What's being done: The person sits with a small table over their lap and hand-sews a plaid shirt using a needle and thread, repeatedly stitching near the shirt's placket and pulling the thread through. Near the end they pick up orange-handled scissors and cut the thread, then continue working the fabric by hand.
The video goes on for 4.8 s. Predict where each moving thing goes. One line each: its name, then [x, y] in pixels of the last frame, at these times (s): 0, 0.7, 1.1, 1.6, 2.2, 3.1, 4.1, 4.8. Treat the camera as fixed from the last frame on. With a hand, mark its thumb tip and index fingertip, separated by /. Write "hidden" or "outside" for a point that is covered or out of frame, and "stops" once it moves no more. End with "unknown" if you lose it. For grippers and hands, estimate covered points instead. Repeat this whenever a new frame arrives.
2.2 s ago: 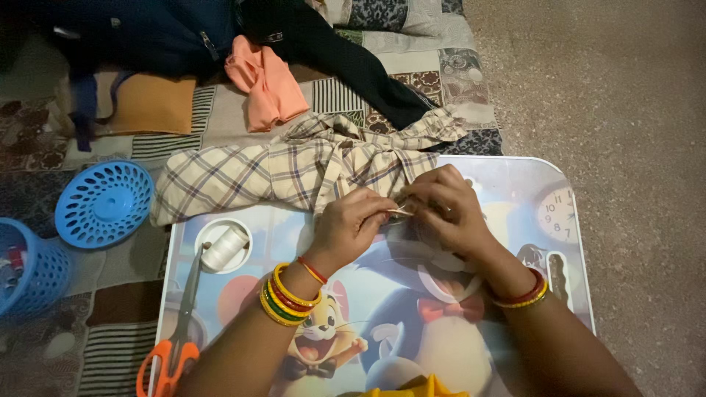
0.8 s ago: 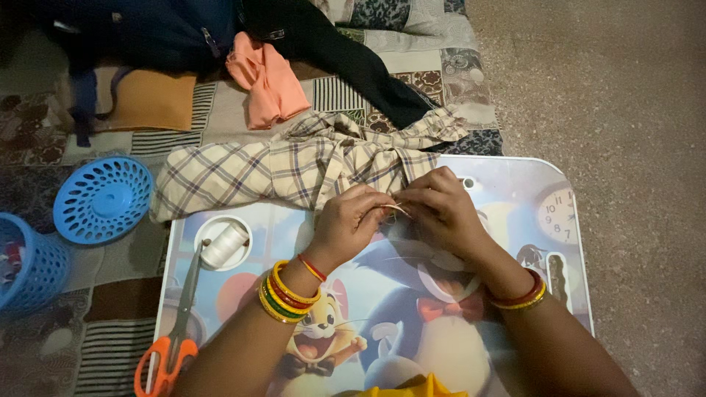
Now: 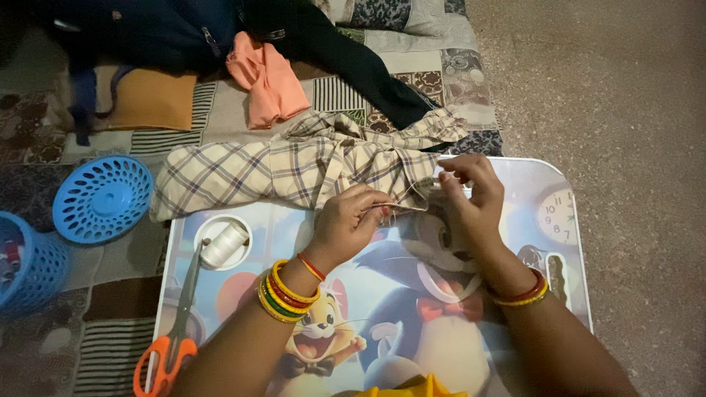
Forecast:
sewing needle with white thread: [438, 172] [395, 202] [427, 178] [431, 176] [429, 177] [431, 175] [400, 202] [397, 202]
right hand: [445, 177]/[443, 167] [408, 209]/[401, 198] [432, 180]/[433, 176] [438, 178]/[440, 177] [433, 182]/[436, 181] [436, 178]/[438, 174] [421, 206]/[410, 194] [414, 210]/[403, 200]

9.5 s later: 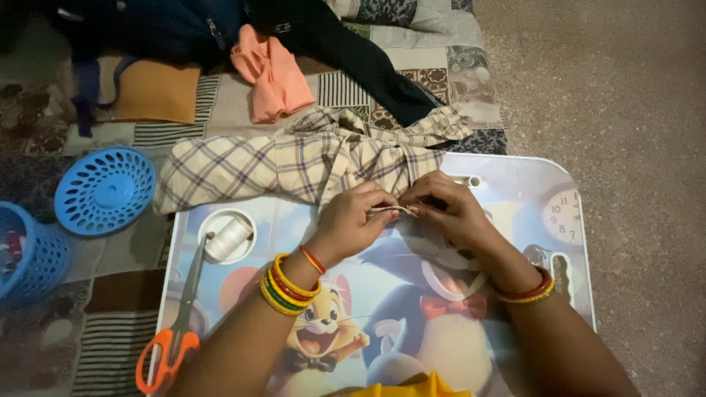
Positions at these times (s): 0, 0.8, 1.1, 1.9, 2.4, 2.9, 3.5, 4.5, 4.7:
sewing needle with white thread: [402, 203] [403, 201] [398, 201] [390, 217] [487, 160] [398, 203] [449, 172] [442, 175] [447, 170]
left hand: [395, 213]/[394, 206] [395, 213]/[393, 204] [393, 212]/[389, 203] [389, 207]/[387, 198] stops
right hand: [413, 212]/[409, 201] [413, 208]/[408, 193] [419, 208]/[410, 190] [411, 253]/[397, 224] [501, 150]/[500, 148] [407, 229]/[403, 201] [449, 174]/[454, 173] [442, 180]/[444, 176] [448, 177]/[451, 170]

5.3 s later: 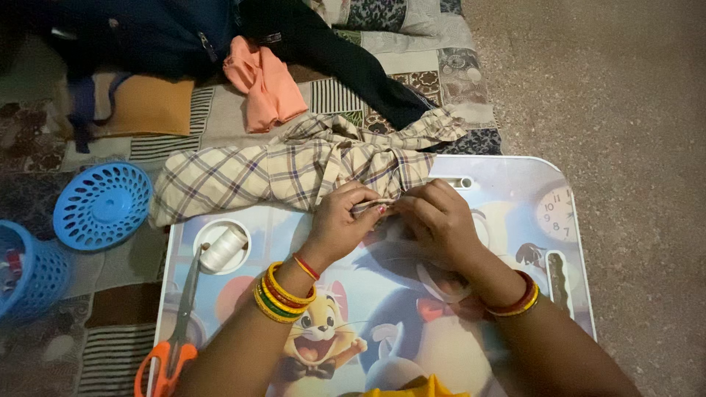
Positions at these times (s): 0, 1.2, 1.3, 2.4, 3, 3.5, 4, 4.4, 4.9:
sewing needle with white thread: [394, 204] [403, 201] [416, 193] [402, 200] [409, 195] [392, 204] stops
right hand: [396, 228]/[400, 201] [410, 207]/[412, 196] [422, 195]/[422, 190] [407, 213]/[407, 197] [411, 211]/[415, 195] [400, 219]/[397, 202] [396, 224]/[399, 203] [399, 223]/[397, 206] [401, 220]/[398, 205]

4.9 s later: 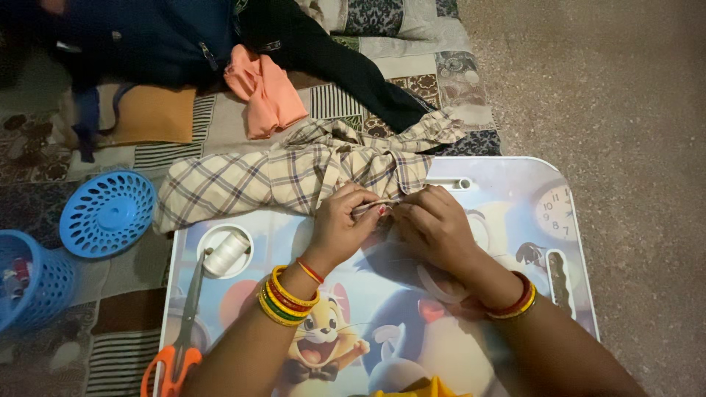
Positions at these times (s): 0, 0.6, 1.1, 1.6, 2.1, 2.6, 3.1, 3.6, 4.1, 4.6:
right hand: [399, 222]/[396, 207] [406, 217]/[400, 204] [401, 217]/[394, 198] [400, 221]/[395, 203] [399, 218]/[395, 202] [400, 218]/[394, 201] [399, 214]/[394, 201] [401, 216]/[394, 203] [399, 219]/[400, 190] [395, 223]/[396, 189]

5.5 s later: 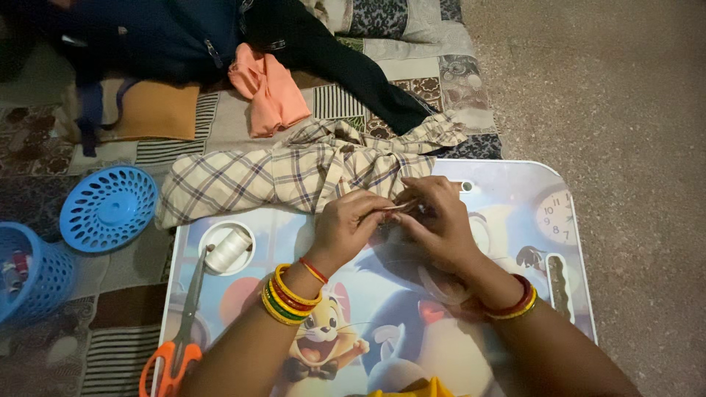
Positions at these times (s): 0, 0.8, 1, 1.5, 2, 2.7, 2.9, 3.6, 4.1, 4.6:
sewing needle with white thread: [399, 202] [401, 206] [405, 202] [462, 169] [402, 199] [422, 184] [449, 167] [394, 204] [439, 173] [396, 202]
right hand: [401, 218]/[407, 183] [406, 208]/[401, 209] [411, 201]/[405, 200] [469, 163]/[467, 162] [413, 208]/[406, 194] [427, 187]/[425, 184] [450, 170]/[450, 170] [406, 217]/[399, 200] [444, 176]/[442, 169] [405, 213]/[399, 197]

